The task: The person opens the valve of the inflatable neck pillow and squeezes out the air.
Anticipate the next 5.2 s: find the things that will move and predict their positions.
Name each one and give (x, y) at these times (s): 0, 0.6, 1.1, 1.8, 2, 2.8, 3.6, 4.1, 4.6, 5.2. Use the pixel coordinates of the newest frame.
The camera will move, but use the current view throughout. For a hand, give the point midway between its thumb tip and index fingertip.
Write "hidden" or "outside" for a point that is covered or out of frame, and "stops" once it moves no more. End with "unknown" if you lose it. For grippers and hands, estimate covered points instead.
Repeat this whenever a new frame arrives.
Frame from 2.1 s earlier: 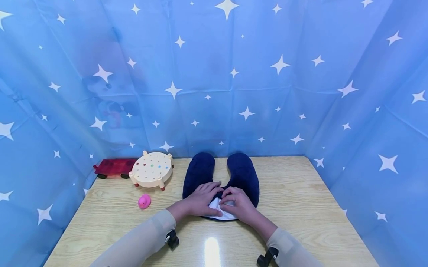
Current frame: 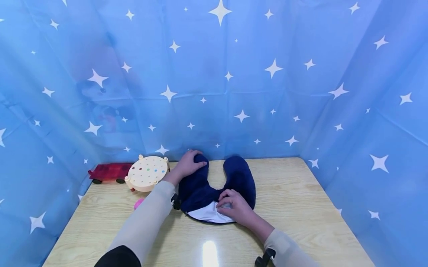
left hand: (210, 159) (209, 164) (205, 180) (214, 197) (215, 199) (219, 200) stops

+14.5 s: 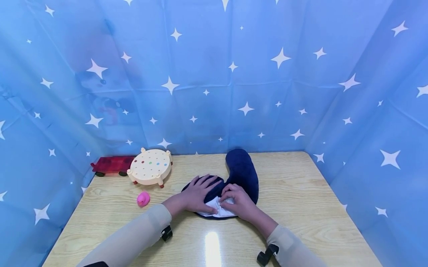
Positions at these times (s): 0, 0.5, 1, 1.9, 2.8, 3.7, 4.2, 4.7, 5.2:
right hand: (225, 204) (225, 204) (225, 204) (233, 200) (240, 150) (238, 159) (242, 169) (242, 175) (242, 179)

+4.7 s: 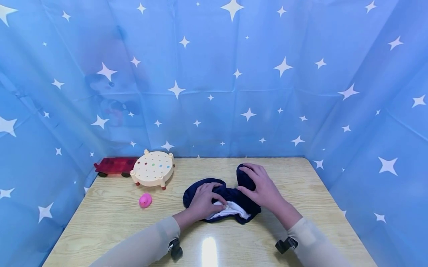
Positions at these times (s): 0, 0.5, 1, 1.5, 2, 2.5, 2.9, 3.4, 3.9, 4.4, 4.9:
right hand: (244, 178) (244, 182) (240, 187) (239, 190) (238, 193) (238, 195) stops

